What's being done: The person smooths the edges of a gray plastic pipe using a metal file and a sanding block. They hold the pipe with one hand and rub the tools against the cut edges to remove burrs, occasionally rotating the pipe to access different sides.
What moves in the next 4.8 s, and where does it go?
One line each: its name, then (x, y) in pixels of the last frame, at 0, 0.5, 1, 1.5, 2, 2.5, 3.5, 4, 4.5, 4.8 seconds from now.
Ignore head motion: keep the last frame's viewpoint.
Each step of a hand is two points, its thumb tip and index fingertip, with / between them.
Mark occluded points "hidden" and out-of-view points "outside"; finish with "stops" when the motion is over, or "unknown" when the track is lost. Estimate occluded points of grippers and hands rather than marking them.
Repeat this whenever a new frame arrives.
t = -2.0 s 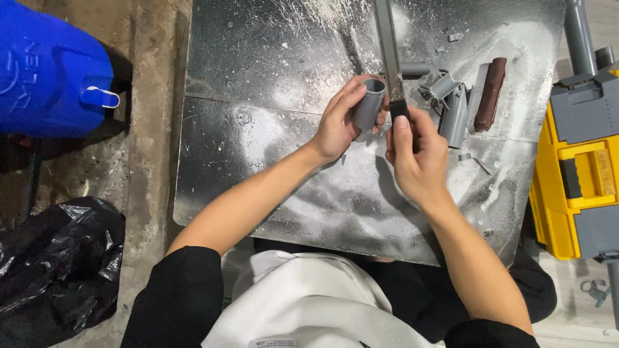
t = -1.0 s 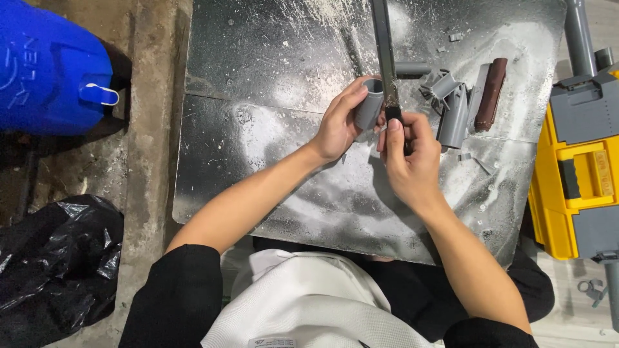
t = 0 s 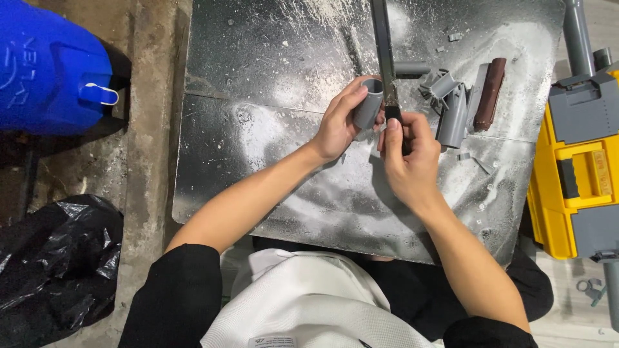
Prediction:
metal file with black handle: (385, 59) (381, 58) (379, 60) (379, 63) (382, 63) (388, 57) (399, 53) (408, 51) (403, 49) (401, 49)
left hand: (360, 87)/(384, 78) (362, 92)/(380, 76) (366, 92)/(384, 75) (371, 96)/(383, 89) (375, 98)/(386, 97) (386, 103)/(393, 106) (351, 77)/(389, 80) (355, 83)/(393, 87) stops
right hand: (395, 120)/(385, 123) (391, 119)/(382, 119) (391, 119)/(379, 121) (393, 123)/(382, 128) (395, 123)/(383, 127) (400, 113)/(388, 122) (409, 111)/(401, 105) (417, 109)/(406, 103) stops

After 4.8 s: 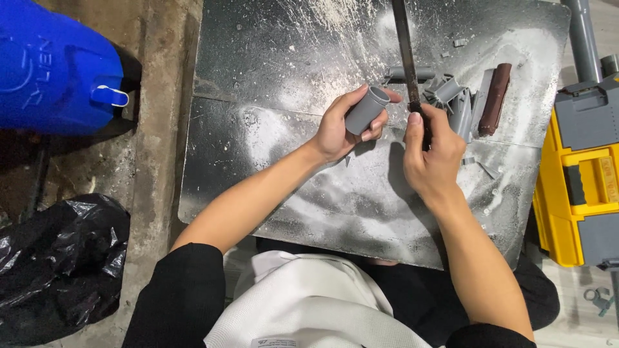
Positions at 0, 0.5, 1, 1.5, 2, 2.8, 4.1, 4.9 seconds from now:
short gray plastic pipe: (367, 110) (367, 110) (368, 111) (374, 103) (376, 102) (382, 104) stops
metal file with black handle: (406, 55) (408, 55) (407, 56) (417, 56) (429, 52) (407, 64) (403, 65) (421, 61)
left hand: (362, 86)/(399, 93) (362, 87)/(398, 94) (363, 87)/(398, 93) (361, 82)/(392, 85) (360, 78)/(393, 83) (372, 90)/(389, 76) (377, 96)/(393, 80) (377, 90)/(395, 78)
right hand: (419, 113)/(410, 110) (419, 113)/(411, 110) (419, 114)/(410, 110) (424, 115)/(411, 111) (432, 108)/(417, 106) (411, 121)/(390, 132) (407, 120)/(388, 133) (419, 117)/(398, 128)

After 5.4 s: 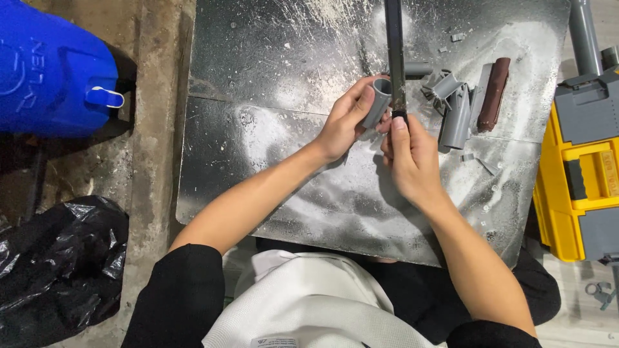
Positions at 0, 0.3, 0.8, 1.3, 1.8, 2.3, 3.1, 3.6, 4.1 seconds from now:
short gray plastic pipe: (378, 103) (378, 104) (375, 109) (374, 105) (371, 106) (368, 110) (366, 114) stops
metal file with black handle: (396, 62) (398, 63) (392, 66) (390, 67) (389, 68) (385, 71) (383, 76) (421, 63) (377, 79)
left hand: (368, 91)/(390, 80) (369, 94)/(388, 79) (373, 100)/(393, 85) (369, 98)/(387, 84) (371, 103)/(386, 88) (364, 101)/(387, 88) (366, 102)/(378, 109) (357, 98)/(377, 110) (350, 91)/(377, 97)
right hand: (403, 118)/(380, 131) (402, 117)/(381, 134) (399, 118)/(380, 138) (396, 120)/(380, 141) (393, 122)/(377, 144) (388, 127)/(374, 146) (386, 127)/(374, 154) (417, 113)/(397, 133) (382, 127)/(369, 152)

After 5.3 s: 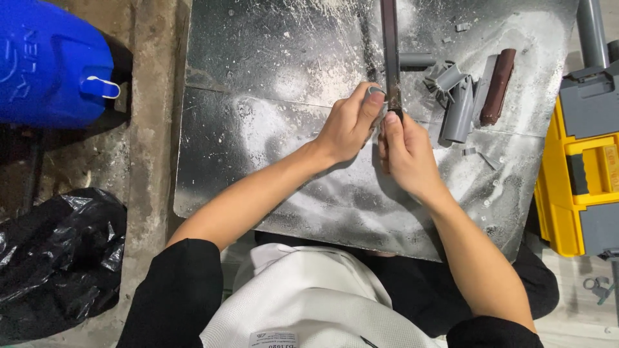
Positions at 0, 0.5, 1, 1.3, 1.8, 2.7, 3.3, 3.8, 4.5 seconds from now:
metal file with black handle: (392, 61) (388, 61) (383, 65) (383, 64) (379, 65) (390, 60) (388, 64) (380, 67) (380, 67)
left hand: (376, 96)/(386, 103) (356, 78)/(380, 84) (354, 78)/(380, 83) (352, 78)/(378, 82) (353, 78)/(378, 84) (381, 100)/(388, 102) (356, 81)/(380, 86) stops
right hand: (395, 112)/(382, 143) (392, 114)/(378, 141) (386, 118)/(373, 143) (387, 119)/(373, 144) (384, 120)/(371, 145) (396, 112)/(385, 141) (391, 117)/(378, 142) (385, 120)/(373, 147) (384, 120)/(373, 147)

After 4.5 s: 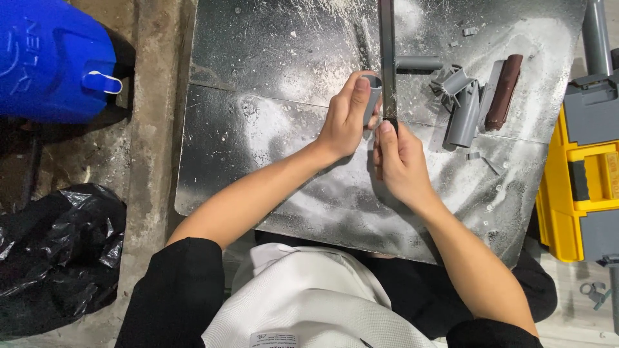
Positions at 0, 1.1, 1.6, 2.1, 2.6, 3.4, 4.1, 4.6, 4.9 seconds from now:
metal file with black handle: (388, 68) (389, 70) (445, 55) (390, 72) (386, 74) (383, 77) (405, 65) (395, 72) (391, 73)
left hand: (359, 80)/(384, 83) (371, 86)/(384, 95) (379, 91)/(390, 102) (361, 81)/(384, 82) (361, 81)/(383, 81) (367, 87)/(380, 90) (382, 94)/(392, 103) (363, 82)/(386, 85) (364, 83)/(388, 86)
right hand: (391, 121)/(378, 147) (392, 123)/(384, 153) (432, 105)/(412, 123) (385, 128)/(377, 147) (383, 129)/(375, 148) (383, 131)/(382, 155) (399, 114)/(390, 134) (388, 126)/(379, 142) (385, 127)/(370, 132)

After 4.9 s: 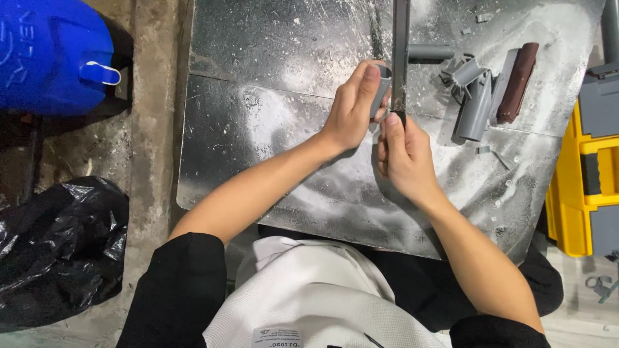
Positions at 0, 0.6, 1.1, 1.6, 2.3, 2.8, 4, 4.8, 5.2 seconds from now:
metal file with black handle: (399, 61) (398, 62) (395, 65) (402, 61) (420, 56) (403, 61) stops
left hand: (371, 73)/(396, 76) (373, 72)/(395, 73) (377, 77)/(390, 80) (393, 91)/(397, 102) (379, 78)/(398, 92) (375, 77)/(395, 87) (387, 99)/(392, 74) (385, 84)/(398, 89) (392, 87)/(398, 96)
right hand: (392, 118)/(376, 125) (390, 120)/(375, 126) (392, 122)/(390, 147) (407, 112)/(400, 141) (413, 109)/(398, 132) (401, 115)/(387, 140) (404, 120)/(394, 142) (405, 113)/(398, 145) (405, 113)/(399, 143)

